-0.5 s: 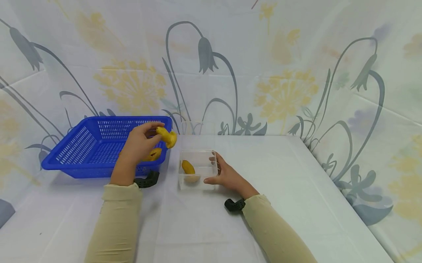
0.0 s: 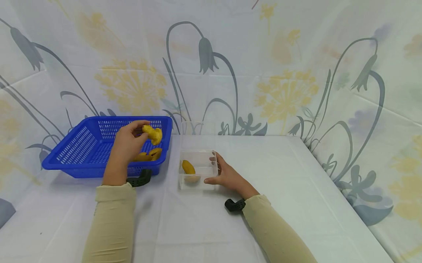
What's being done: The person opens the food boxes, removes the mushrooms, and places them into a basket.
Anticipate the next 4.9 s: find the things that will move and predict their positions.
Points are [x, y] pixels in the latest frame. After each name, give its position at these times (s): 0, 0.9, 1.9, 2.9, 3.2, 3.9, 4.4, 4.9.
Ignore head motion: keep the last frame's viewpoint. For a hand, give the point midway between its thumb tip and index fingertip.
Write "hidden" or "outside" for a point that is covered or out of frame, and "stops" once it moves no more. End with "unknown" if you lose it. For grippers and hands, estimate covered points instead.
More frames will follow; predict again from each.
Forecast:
yellow mushroom: [152, 134] [147, 143] [153, 149] hidden hidden [150, 151] stops
left hand: [152, 128] [147, 139] [157, 150] [172, 144] [181, 146] [195, 158] [199, 165] [199, 170]

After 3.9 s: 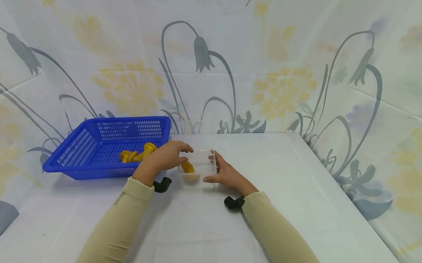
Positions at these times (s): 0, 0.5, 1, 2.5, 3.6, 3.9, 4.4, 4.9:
yellow mushroom: [188, 169] [188, 169] [188, 169] [199, 168] [186, 151] [172, 144] [153, 139] [134, 140]
left hand: [193, 157] [197, 164] [198, 169] [200, 167] [185, 151] [171, 145] [152, 140] [134, 140]

